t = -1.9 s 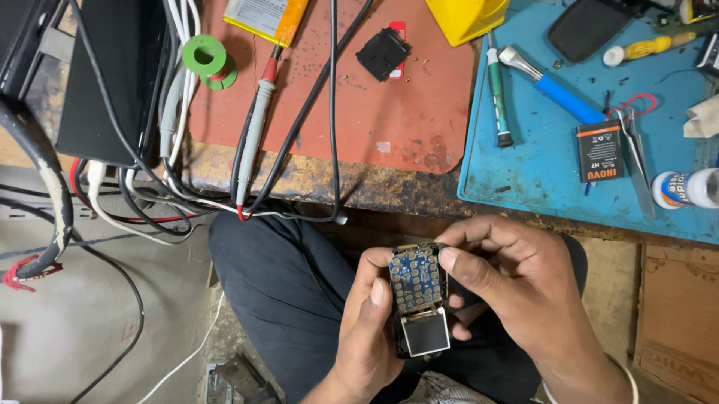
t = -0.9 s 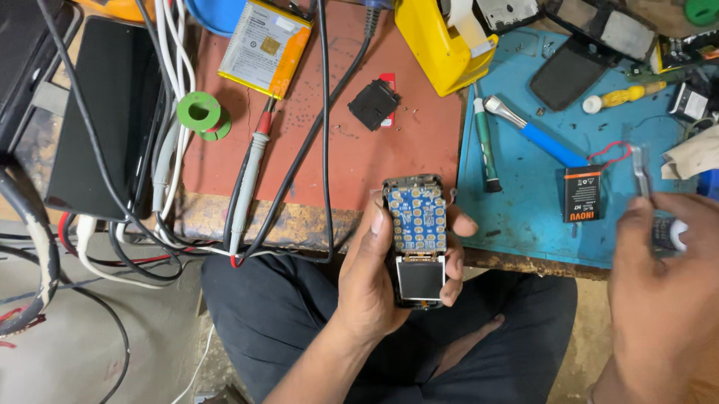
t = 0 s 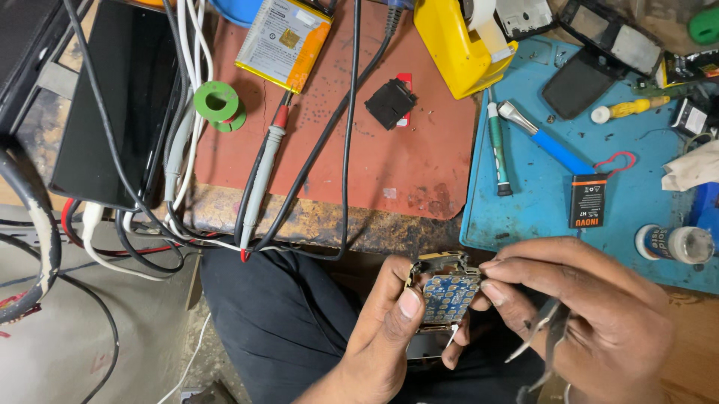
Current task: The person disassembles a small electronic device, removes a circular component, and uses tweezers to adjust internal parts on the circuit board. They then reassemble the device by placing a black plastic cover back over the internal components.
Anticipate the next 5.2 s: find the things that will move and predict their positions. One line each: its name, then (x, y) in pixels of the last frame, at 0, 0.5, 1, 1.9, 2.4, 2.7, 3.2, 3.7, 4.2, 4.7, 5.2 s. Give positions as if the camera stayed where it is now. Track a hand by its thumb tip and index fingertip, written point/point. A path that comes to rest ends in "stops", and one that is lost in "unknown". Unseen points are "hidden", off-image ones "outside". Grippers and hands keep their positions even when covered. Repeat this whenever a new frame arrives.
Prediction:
opened keypad phone with blue circuit board: (443, 305) (433, 312) (407, 323) (405, 340) (410, 340) (401, 339) (401, 343) (413, 364) (421, 366) (404, 363) (399, 333)
curved metal tweezers: (548, 331) (575, 298) (539, 291) (498, 334) (500, 340) (488, 348) (490, 355) (499, 340) (502, 357) (516, 367) (436, 403)
left hand: (407, 294)/(437, 286) (395, 282)/(431, 278) (358, 295)/(411, 271) (353, 319)/(407, 299) (384, 352)/(406, 277) (416, 339)/(395, 294) (404, 334)/(390, 290) (426, 367)/(408, 316) (435, 372)/(418, 320) (350, 347)/(395, 286) (348, 341)/(389, 269)
right hand: (491, 281)/(500, 255) (519, 270)/(519, 259) (556, 316)/(548, 286) (505, 342)/(496, 318) (498, 342)/(492, 315) (479, 348)/(488, 319) (477, 357)/(492, 323) (469, 341)/(454, 308) (460, 345)/(460, 315) (457, 339)/(472, 309) (402, 370)/(419, 322)

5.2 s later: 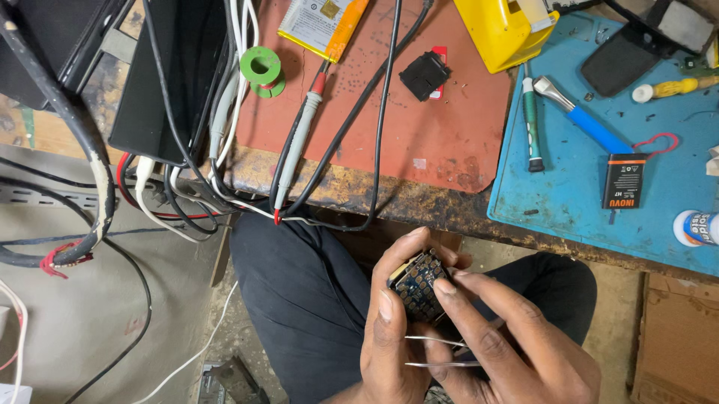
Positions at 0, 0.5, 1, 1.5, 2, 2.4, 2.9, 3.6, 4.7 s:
opened keypad phone with blue circuit board: (429, 294) (424, 292) (426, 290) (426, 292) (429, 291) (429, 291) (425, 293) (442, 317) (443, 326)
curved metal tweezers: (466, 355) (466, 388) (457, 385) (455, 386) (453, 386) (451, 380) (449, 362) (650, 343) (516, 366)
left hand: (381, 295)/(422, 236) (374, 292)/(411, 222) (381, 292)/(409, 225) (378, 299)/(415, 231) (382, 298)/(417, 236) (384, 304)/(414, 239) (386, 287)/(416, 236) (436, 296)/(422, 239) (453, 324)/(430, 259)
right hand: (430, 329)/(451, 284) (427, 324)/(446, 278) (423, 317)/(448, 272) (448, 333)/(442, 286) (440, 334)/(438, 282) (439, 342)/(440, 285) (427, 329)/(437, 283) (630, 379)/(631, 281) (503, 354)/(531, 343)

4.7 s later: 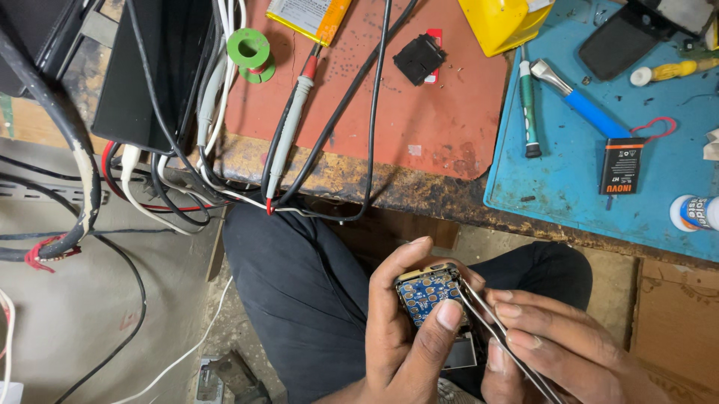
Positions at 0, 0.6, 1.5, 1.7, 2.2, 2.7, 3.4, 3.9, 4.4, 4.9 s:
opened keypad phone with blue circuit board: (438, 312) (443, 315) (448, 322) (449, 322) (450, 321) (451, 323) (451, 324) (441, 312) (424, 285) (419, 293)
curved metal tweezers: (512, 350) (519, 349) (554, 348) (555, 345) (548, 344) (550, 344) (540, 346) (534, 335) (492, 332) (480, 333)
left hand: (448, 310)/(425, 245) (451, 310)/(430, 245) (448, 316)/(434, 256) (452, 315)/(435, 259) (454, 313)/(438, 259) (459, 316)/(444, 262) (411, 281)/(436, 262) (446, 288)/(436, 252) (383, 284)/(404, 231) (345, 285)/(407, 230)
right hand: (499, 339)/(527, 327) (497, 334)/(514, 315) (526, 333)/(536, 319) (524, 331)/(531, 320) (522, 335)/(543, 315) (526, 334)/(537, 317) (510, 334)/(525, 321) (509, 324)/(526, 306) (431, 325)/(460, 304) (419, 324)/(455, 307)

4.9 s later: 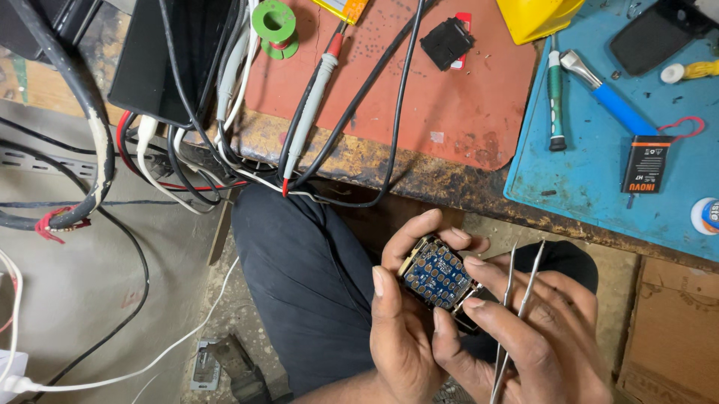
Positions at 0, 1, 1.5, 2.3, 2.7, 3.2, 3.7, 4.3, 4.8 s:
opened keypad phone with blue circuit board: (446, 283) (460, 316) (468, 326) (471, 323) (470, 320) (471, 321) (471, 317) stops
curved metal tweezers: (509, 325) (579, 323) (633, 347) (624, 306) (621, 300) (625, 303) (624, 303) (620, 289) (620, 290)
left hand: (369, 271)/(434, 217) (431, 286)/(445, 260) (450, 287)/(458, 262) (469, 291)/(476, 266) (468, 288)/(474, 263) (464, 284)/(472, 259) (466, 284)/(473, 260) (467, 283)/(474, 258) (462, 277)/(470, 255)
right hand: (442, 314)/(485, 298) (503, 330)/(547, 293) (624, 367)/(614, 308) (573, 297)/(587, 284) (572, 288)/(589, 278) (576, 294)/(583, 275) (570, 287)/(582, 283) (578, 282)/(575, 279) (581, 289)/(581, 278)

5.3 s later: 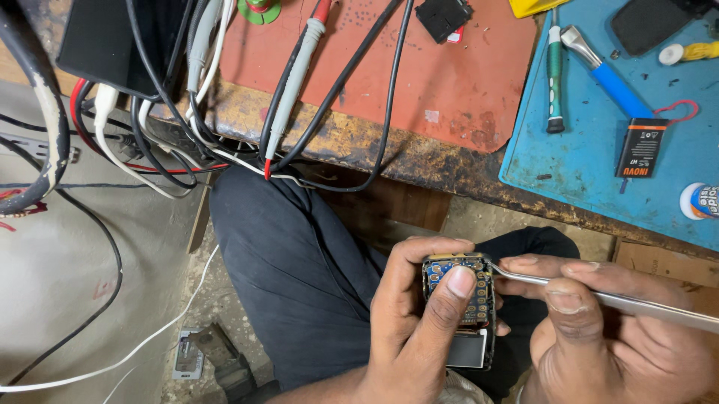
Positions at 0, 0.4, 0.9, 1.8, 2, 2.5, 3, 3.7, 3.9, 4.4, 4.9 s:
curved metal tweezers: (616, 301) (605, 351) (608, 332) (596, 357) (583, 353) (582, 349) (582, 345) (582, 342) (587, 341) (601, 337) (604, 329)
left hand: (460, 277)/(464, 250) (459, 297)/(464, 266) (457, 295)/(462, 265) (455, 278)/(455, 250) (451, 282)/(454, 254) (450, 280)/(454, 251) (449, 278)/(451, 251) (445, 277)/(450, 250) (449, 278)/(454, 250) (450, 281)/(455, 252) (458, 281)/(461, 250)
right hand: (567, 286)/(580, 280) (572, 341)/(606, 305) (576, 320)/(552, 285) (561, 335)/(584, 325) (552, 333)/(573, 315) (540, 319)/(547, 315) (539, 318)/(563, 312) (544, 328)/(573, 305) (552, 335)/(581, 313) (563, 333)/(584, 306) (555, 319)/(571, 317)

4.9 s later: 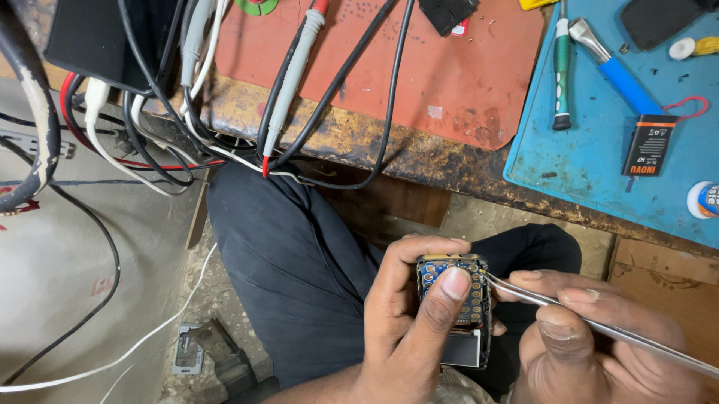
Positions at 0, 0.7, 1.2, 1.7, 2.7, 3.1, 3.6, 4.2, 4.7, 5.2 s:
opened keypad phone with blue circuit board: (455, 310) (453, 308) (452, 307) (460, 292) (482, 295) (464, 296) (433, 254) (467, 266) (464, 262) (463, 254)
curved metal tweezers: (607, 329) (599, 318) (610, 299) (627, 290) (631, 296) (613, 284) (573, 268) (641, 351) (579, 332) (586, 376)
left hand: (459, 279)/(462, 248) (452, 272)/(458, 247) (448, 270)/(456, 244) (475, 294)/(467, 256) (467, 302)/(469, 257) (457, 304)/(450, 248) (412, 258)/(378, 214) (457, 303)/(463, 244) (449, 295)/(460, 236) (427, 262)/(466, 219)
right hand: (556, 318)/(572, 316) (548, 301)/(559, 298) (574, 294)/(568, 279) (496, 298)/(557, 301) (503, 297)/(563, 310) (494, 303)/(556, 300) (492, 311)/(538, 291) (482, 291)/(587, 293) (465, 276)/(559, 287) (466, 308)/(556, 330)

